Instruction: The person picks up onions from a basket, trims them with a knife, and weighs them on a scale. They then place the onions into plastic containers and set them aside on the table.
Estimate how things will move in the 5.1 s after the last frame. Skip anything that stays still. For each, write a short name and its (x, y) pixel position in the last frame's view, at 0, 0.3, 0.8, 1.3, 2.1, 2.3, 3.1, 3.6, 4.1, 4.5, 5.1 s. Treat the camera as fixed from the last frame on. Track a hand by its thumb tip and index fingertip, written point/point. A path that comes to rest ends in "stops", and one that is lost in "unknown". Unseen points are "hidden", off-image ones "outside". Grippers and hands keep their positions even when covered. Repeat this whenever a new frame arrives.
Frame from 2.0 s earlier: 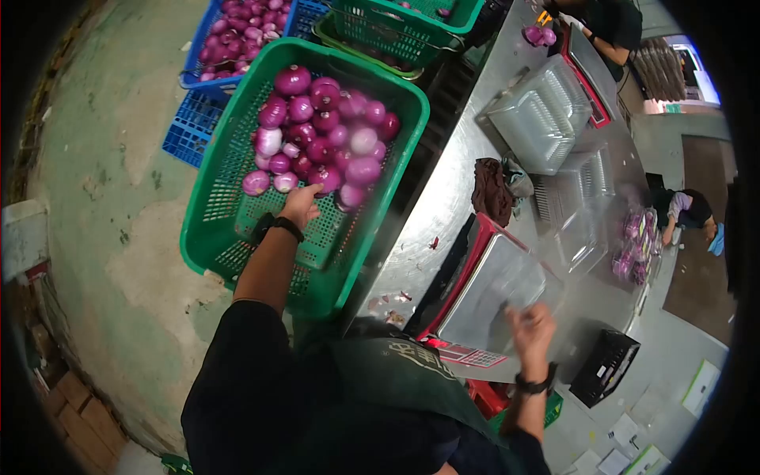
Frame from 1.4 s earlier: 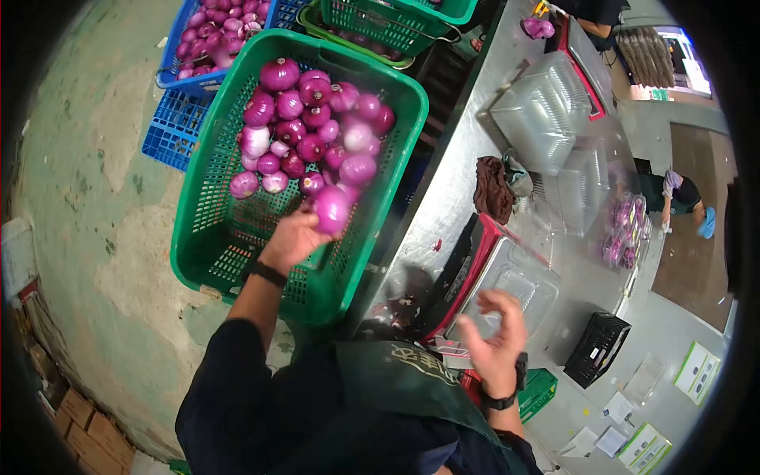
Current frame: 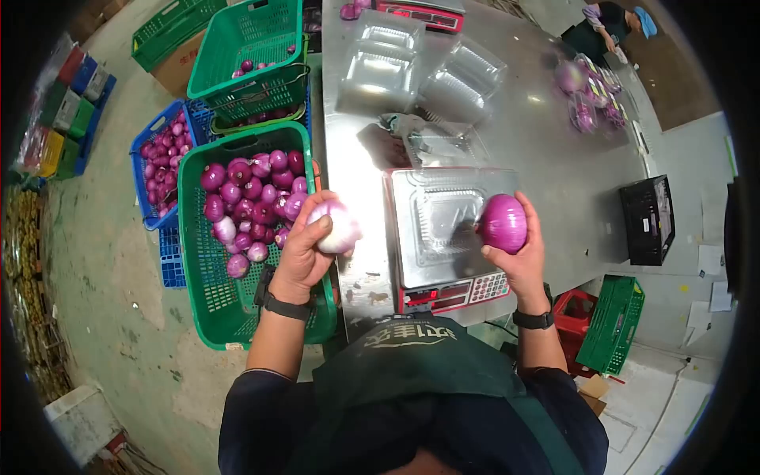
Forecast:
clear plastic clamshell container: (445, 196) (445, 196) (445, 196) (445, 196) (446, 223) (449, 223) (511, 203) (566, 100) stops
clear plastic clamshell container: hidden hidden hidden hidden hidden hidden hidden hidden (469, 85) (461, 86) (468, 179)
large purple onion: (502, 223) (516, 233) (493, 219) (483, 225) (482, 226) (482, 225) (539, 207) (575, 108) stops
white and purple onion: (334, 227) (419, 247) (466, 239) (453, 243) (441, 238) (442, 235) (513, 191) (564, 94) stops
left hand: (325, 226)/(334, 192) (436, 280)/(417, 208) (471, 251)/(466, 217) (444, 257)/(425, 225) (430, 263)/(424, 262) (438, 260)/(433, 250) (525, 229)/(517, 208) unknown
right hand: (487, 247)/(516, 194) (507, 258)/(533, 206) (494, 242)/(511, 198) (514, 214)/(519, 200) (513, 267)/(516, 227) (514, 265)/(511, 240) (571, 209)/(553, 206) (548, 122)/(549, 119) (462, 97)/(460, 94) (449, 99)/(461, 103) (459, 219)/(475, 213)

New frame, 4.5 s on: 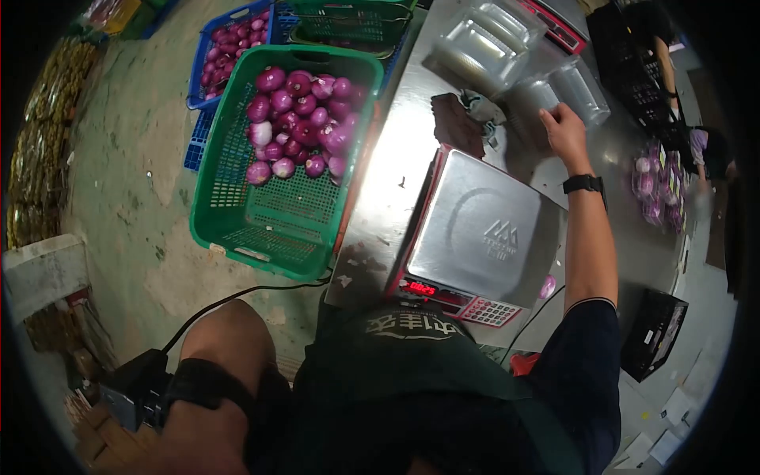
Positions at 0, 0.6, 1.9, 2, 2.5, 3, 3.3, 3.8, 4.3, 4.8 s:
clear plastic clamshell container: (558, 104) (526, 199) (496, 218) stops
large light purple onion: (337, 140) (337, 140) (353, 218) (350, 235) (316, 240) (401, 233) (490, 222) (540, 263) (549, 271) (506, 250)
purple onion: (304, 133) (304, 133) (304, 133) (304, 133) (304, 133) (304, 133) (306, 131) (299, 133) (415, 235) (474, 260)
right hand: (542, 110)/(551, 120) (496, 232)/(515, 236) (323, 225)/(325, 192) (324, 230)/(323, 213) (308, 262)/(308, 216) (340, 242)/(391, 185) (476, 223)/(509, 198) (549, 269)/(545, 236) (534, 303)/(566, 258) (500, 284)/(543, 252)

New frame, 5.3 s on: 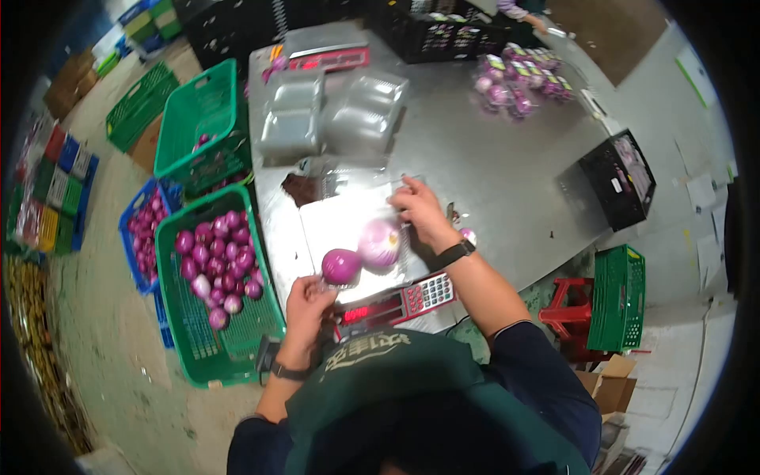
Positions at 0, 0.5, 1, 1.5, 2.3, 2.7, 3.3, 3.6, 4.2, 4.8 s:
clear plastic clamshell container: (360, 232) (365, 249) (403, 236) (464, 162) (476, 100) stops
clear plastic clamshell container: hidden hidden hidden hidden (357, 112) (351, 117) (351, 220) stops
large light purple onion: (379, 243) (383, 237) (425, 225) (482, 165) hidden hidden hidden hidden hidden hidden
purple onion: (341, 266) (349, 264) (394, 241) (462, 148) hidden hidden hidden hidden hidden hidden
large pale pink onion: (201, 285) (201, 285) (201, 285) (201, 285) (201, 285) (201, 285) (200, 284) (198, 289) (201, 281) (303, 237)
left hand: (333, 291)/(322, 280) (331, 289)/(327, 288) (374, 260)/(369, 244) (356, 251)/(351, 245) (203, 343)/(205, 344) (194, 322)/(195, 323) (204, 278)/(198, 298) (204, 282)/(195, 297) (214, 295)/(190, 273) (241, 289)/(240, 287)
right hand: (393, 201)/(404, 179) (416, 276)/(417, 244) (456, 238)/(455, 225) (494, 160)/(479, 164) (346, 129)/(359, 133) (351, 130)/(367, 127) (337, 284)/(334, 256) (304, 280)/(308, 245) (234, 300)/(230, 258) (299, 235)/(317, 208)

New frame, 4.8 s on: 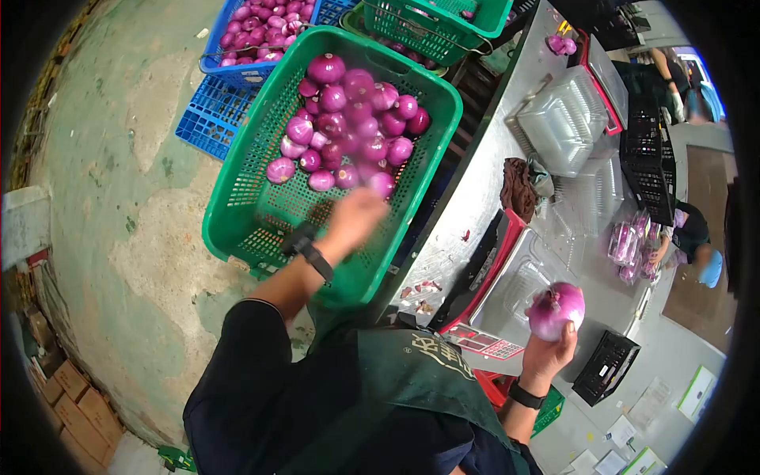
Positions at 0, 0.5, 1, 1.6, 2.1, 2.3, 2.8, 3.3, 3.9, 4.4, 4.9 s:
large pale pink onion: (556, 311) (548, 306) (536, 291) (539, 298) (546, 308) (546, 314) (559, 329) (567, 346) (559, 328) (546, 320) (538, 310)
dark purple onion: (347, 177) (347, 177) (341, 169) (372, 206) (503, 322) (516, 338) (509, 342) (529, 377) (570, 343) (555, 321) (551, 314)
left hand: (384, 212)/(381, 204) (325, 180)/(315, 187) (345, 176)/(344, 169) (374, 195)/(383, 195) (515, 334)/(516, 298) (529, 352)/(531, 315) (523, 353)/(526, 323) (547, 384)/(548, 362) (543, 338)/(571, 314) (540, 333)/(565, 311) (515, 335)/(517, 301)
right hand: (571, 327)/(572, 290) (554, 310)/(568, 293) (555, 301)/(564, 292) (575, 331)/(577, 321) (549, 329)/(563, 314) (551, 328)/(558, 322) (555, 338)/(553, 342) (524, 403)/(560, 379) (561, 357)/(588, 337) (548, 338)/(576, 320) (584, 303)/(589, 290)

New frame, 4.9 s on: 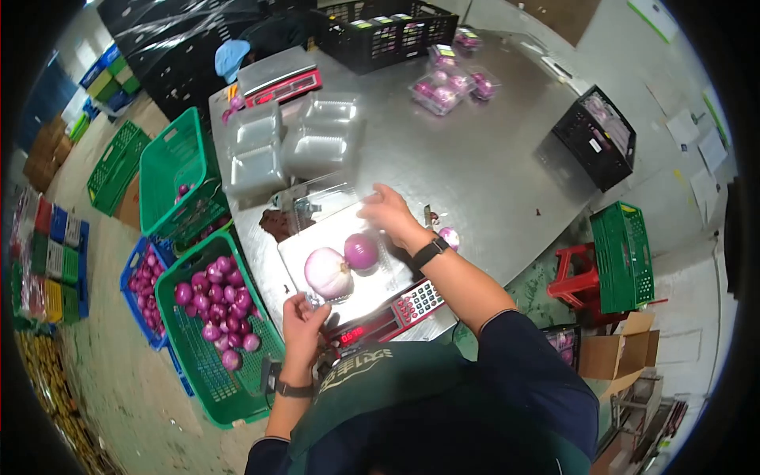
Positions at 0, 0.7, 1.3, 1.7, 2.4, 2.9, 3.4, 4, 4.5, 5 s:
clear plastic clamshell container: (336, 243) (356, 263) (417, 231) (428, 148) (421, 104) (440, 94) stops
clear plastic clamshell container: hidden hidden hidden hidden hidden hidden (318, 140) (327, 239) (330, 246) (330, 246)
large pale pink onion: (328, 272) (340, 269) (402, 232) (420, 138) (414, 100) (434, 88) stops
dark purple onion: (361, 251) (373, 252) (436, 223) (441, 152) (433, 108) (448, 102) stops
pink onion with white top: (265, 312) (265, 312) (265, 312) (265, 312) (265, 312) (265, 312) (265, 312) (265, 312) (250, 316) (221, 346)
left hand: (327, 308)/(301, 292) (323, 302)/(318, 295) (388, 261)/(378, 250) (349, 273)/(344, 268) (321, 261)/(319, 258) (251, 315)/(247, 315) (243, 389)/(242, 388) (251, 321)/(258, 327) (252, 314)/(248, 306) (219, 349)/(219, 330)
right hand: (362, 209)/(370, 190) (402, 279)/(398, 259) (442, 227)/(432, 212) (447, 140)/(440, 146) (417, 111)/(412, 95) (369, 102)/(366, 95) (301, 161)/(314, 159) (341, 291)/(340, 278) (294, 307)/(287, 286) (363, 253)/(363, 245)

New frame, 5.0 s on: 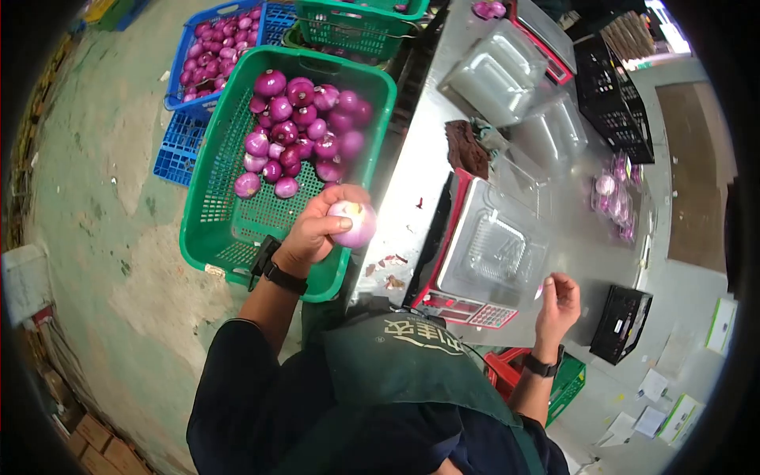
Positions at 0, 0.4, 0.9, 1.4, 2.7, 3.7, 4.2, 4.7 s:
pink onion with white top: (351, 223) (414, 301) (466, 339) (499, 342) (522, 355) (496, 309) (514, 278) (544, 257)
red-handled knife: (533, 278) (533, 278) (530, 280) (520, 315) (495, 346) hidden hidden hidden
left hand: (344, 225)/(360, 200) (404, 284)/(421, 276) (471, 322)/(474, 318) (505, 365)/(508, 312) (519, 377)/(536, 343) (506, 302)/(511, 284) (374, 210)/(375, 201) (350, 149)/(348, 130)
right hand: (548, 281)/(553, 276) (542, 303)/(545, 302) (524, 304)/(522, 309) (521, 333)/(521, 332) (507, 352)/(513, 354) (523, 327)/(541, 305) (503, 293)/(529, 252) (542, 257)/(556, 242)

